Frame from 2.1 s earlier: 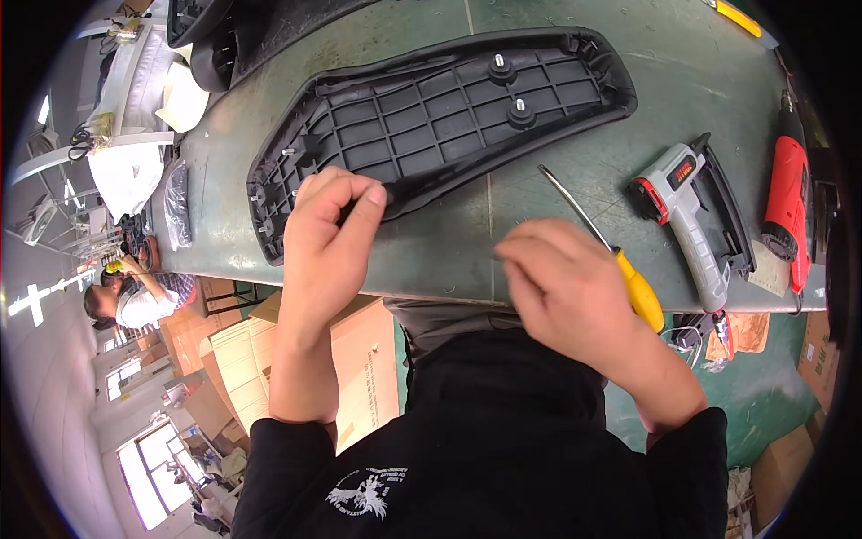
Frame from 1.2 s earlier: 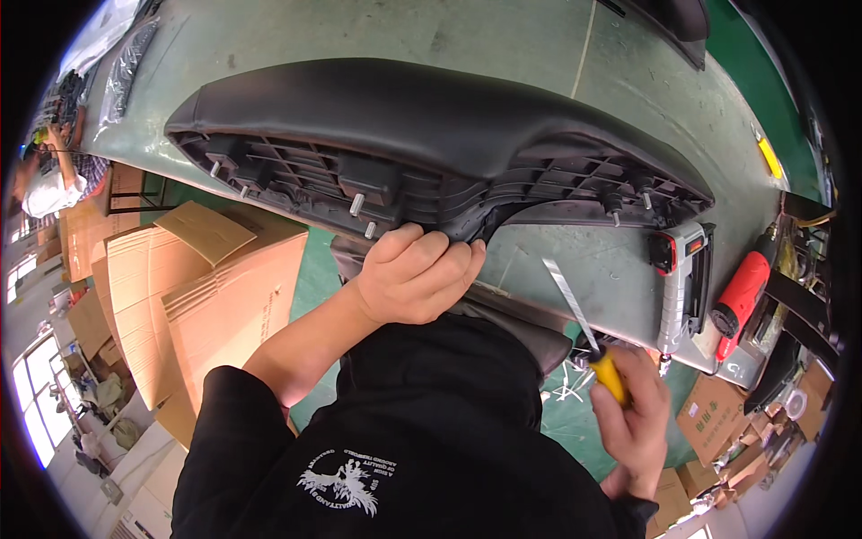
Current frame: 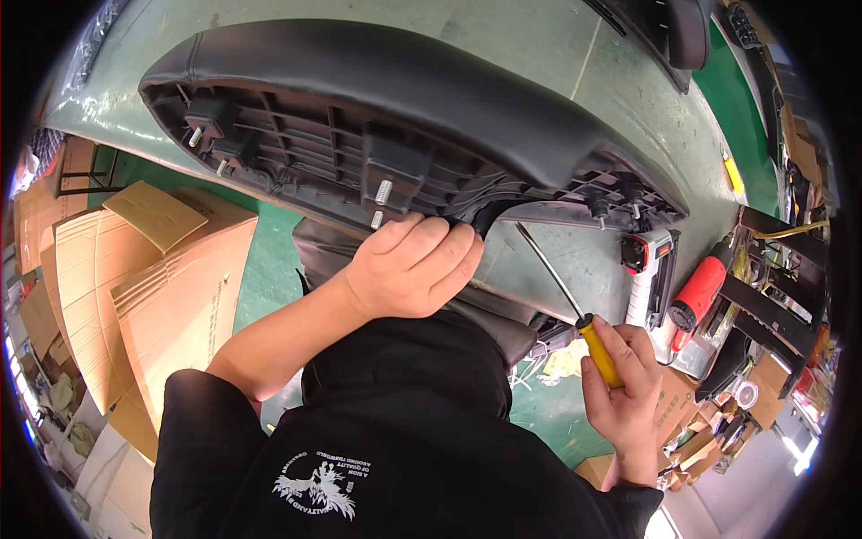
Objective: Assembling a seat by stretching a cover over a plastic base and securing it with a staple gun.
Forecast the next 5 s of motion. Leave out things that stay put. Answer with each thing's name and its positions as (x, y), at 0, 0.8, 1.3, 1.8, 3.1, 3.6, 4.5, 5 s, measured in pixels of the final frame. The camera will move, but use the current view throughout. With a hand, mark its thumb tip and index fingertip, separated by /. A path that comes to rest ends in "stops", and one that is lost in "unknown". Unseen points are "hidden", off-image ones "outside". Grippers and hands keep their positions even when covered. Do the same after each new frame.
black padded seat with ribbed plastic base: (418, 135) (565, 174) (530, 139) (504, 114) (534, 106) (541, 104) (530, 94) (529, 99)
yellow-handled screwdriver: (579, 315) (567, 293) (611, 276) (577, 258) (592, 285) (650, 314) stops
left hand: (456, 257)/(466, 245) (514, 112)/(564, 46) (507, 62)/outside (492, 46)/outside (493, 154)/(480, 137) (491, 145)/(475, 140) (508, 119)/(479, 127) (489, 144)/(471, 135)
right hand: (585, 361)/(593, 320) (567, 335)/(575, 298) (621, 319)/(612, 273) (587, 304)/(584, 267) (588, 311)/(601, 281) (530, 182)/(533, 174) (518, 167)/(522, 166) (523, 169)/(516, 166)

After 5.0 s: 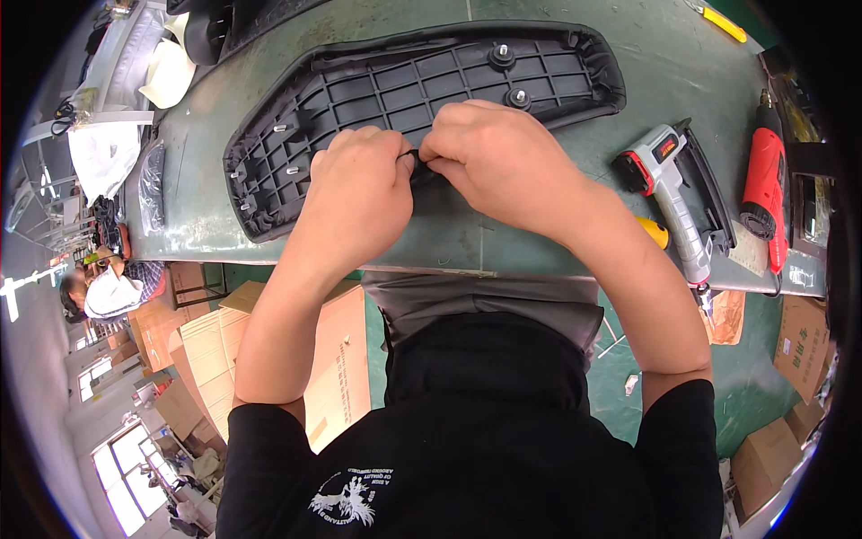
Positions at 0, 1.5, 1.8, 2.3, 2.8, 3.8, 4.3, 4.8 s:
black padded seat with ribbed plastic base: (418, 105) (426, 90) (425, 91) (422, 90) (424, 87) (430, 94) (427, 104) (404, 167)
yellow-handled screwdriver: (644, 229) (644, 229) (644, 229) (644, 229) (644, 229) (514, 247) (528, 236) (514, 261)
left hand: (404, 159)/(395, 161) (399, 145)/(390, 163) (395, 142)/(392, 160) (396, 140)/(392, 155) (391, 139)/(389, 154) (391, 137)/(378, 160) (411, 197)/(416, 180) (440, 248)/(444, 225)
right hand: (441, 161)/(438, 162) (448, 157)/(434, 161) (435, 167)/(435, 164) (431, 160)/(433, 158) (430, 168)/(426, 160) (490, 256)/(487, 247) (507, 255)/(493, 226) (526, 278)/(514, 249)

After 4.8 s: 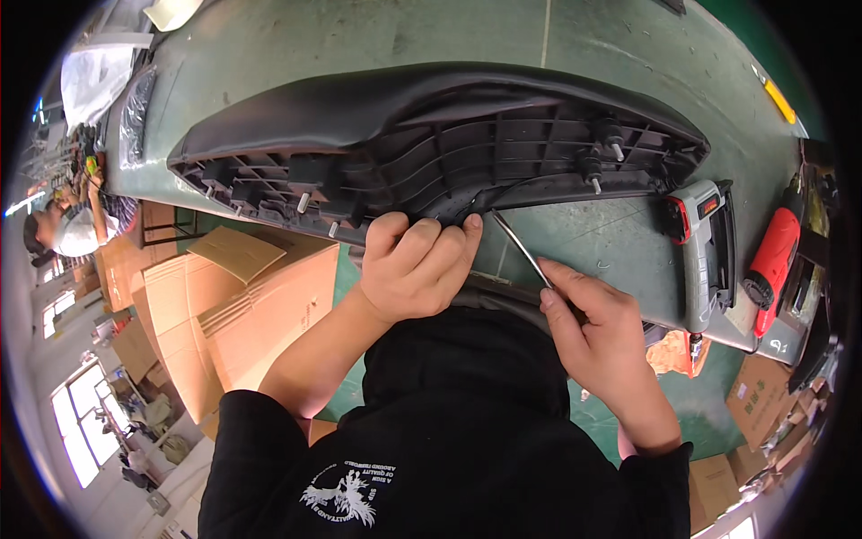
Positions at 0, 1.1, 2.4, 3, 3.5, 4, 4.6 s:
black padded seat with ribbed plastic base: (438, 146) (399, 151) (398, 148) (395, 144) (402, 143) (406, 137) (408, 141)
yellow-handled screwdriver: (545, 283) (639, 276) stops
left hand: (457, 244)/(470, 221) (465, 269)/(470, 255) (464, 259)/(472, 234) (467, 255)/(475, 237) (465, 259)/(471, 235) (476, 236)/(475, 210) (473, 244)/(472, 216)
right hand: (546, 297)/(539, 264) (480, 207)/(487, 194) (502, 214)/(501, 199) (491, 205)/(488, 194) (507, 213)/(507, 207) (502, 216)/(506, 212) (511, 218)/(508, 194)

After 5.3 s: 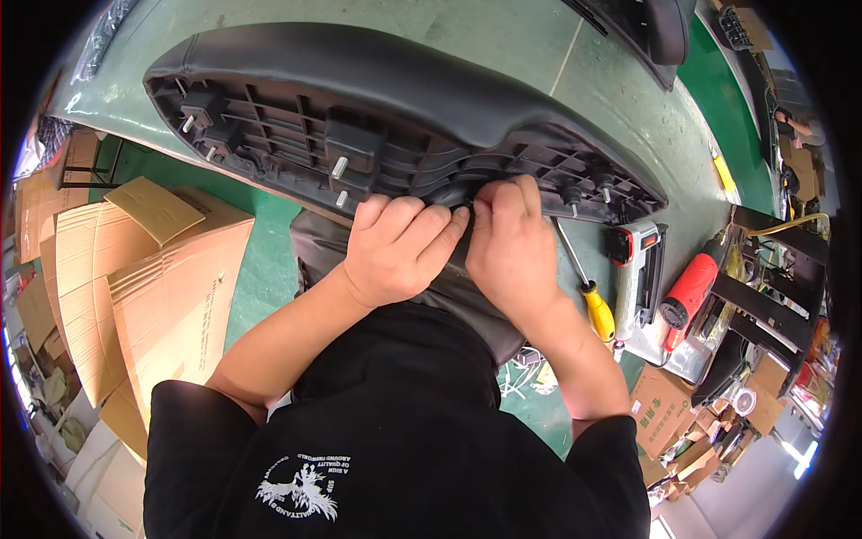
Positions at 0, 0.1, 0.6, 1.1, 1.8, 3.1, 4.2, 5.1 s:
black padded seat with ribbed plastic base: (411, 127) (410, 123) (421, 133) (418, 134) (404, 143) (406, 185) (469, 144) (453, 132)
yellow-handled screwdriver: (586, 283) (586, 283) (586, 283) (586, 283) (539, 312) (531, 273) (503, 275) (506, 281)
left hand: (443, 238)/(456, 212) (443, 237)/(457, 211) (443, 239)/(455, 213) (421, 257)/(438, 241) (411, 252)/(426, 248) (404, 260)/(426, 250) (428, 143)/(492, 71) (429, 147)/(492, 71)
right hand: (475, 207)/(481, 200) (479, 210)/(487, 203) (475, 224)/(489, 218) (564, 370)/(564, 356) (546, 344)/(546, 302) (551, 298)/(534, 262) (514, 309)/(503, 269) (521, 310)/(514, 278)

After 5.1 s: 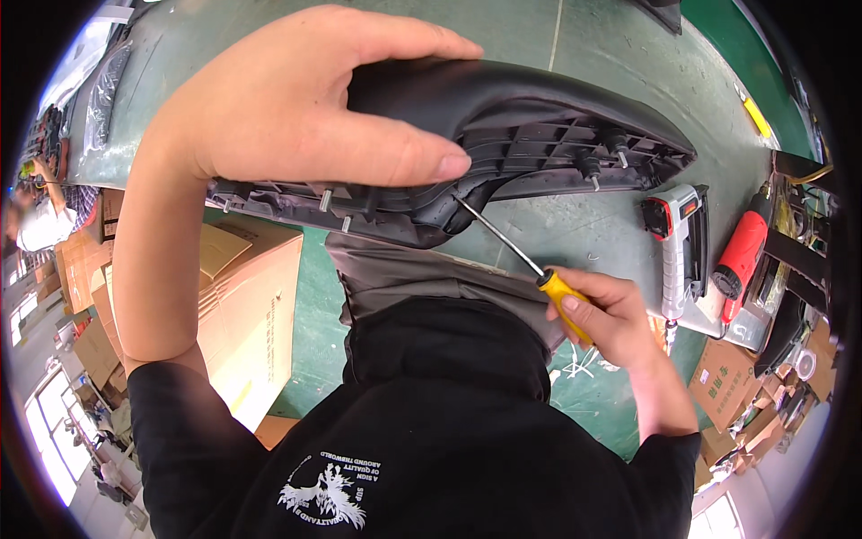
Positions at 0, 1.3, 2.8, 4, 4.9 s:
black padded seat with ribbed plastic base: (438, 141) (439, 149) (456, 137) (452, 145) (456, 126)
yellow-handled screwdriver: (540, 275) (640, 367) (521, 278) (556, 273) (630, 386)
left hand: (412, 166)/(467, 64) (405, 194)/(448, 69) (392, 110)/(456, 41) (393, 113)/(415, 44) (409, 62)/outside
right hand: (559, 303)/(549, 270) (648, 415)/(659, 372) (542, 317)/(541, 278) (573, 319)/(578, 282) (644, 401)/(644, 379)

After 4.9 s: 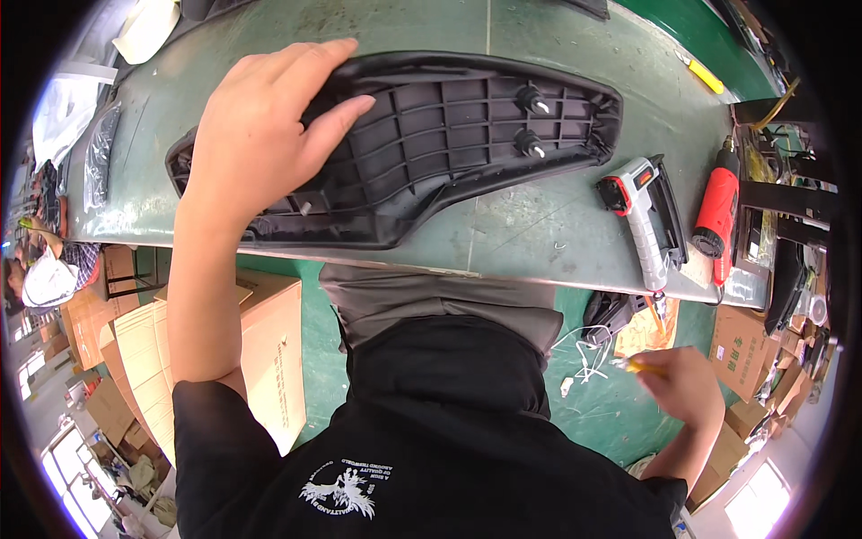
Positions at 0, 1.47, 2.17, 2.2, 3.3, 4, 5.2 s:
black padded seat with ribbed plastic base: (397, 148) (361, 116) (385, 200) (384, 198) (403, 121) (413, 108) (405, 157)
yellow-handled screwdriver: (633, 367) (660, 62) stops
left hand: (351, 104)/(354, 49) (359, 200)/(332, 152) (412, 102)/(398, 140) (418, 106)/(403, 142) (429, 93)/(410, 114) (435, 75)/(418, 92) (424, 246)/(415, 175)
right hand: (648, 376)/(643, 355) (372, 138)/(384, 148) (406, 83)/(398, 86) (408, 88)/(403, 100) (435, 72)/(450, 96) (450, 98)/(469, 102) (425, 177)/(455, 185)

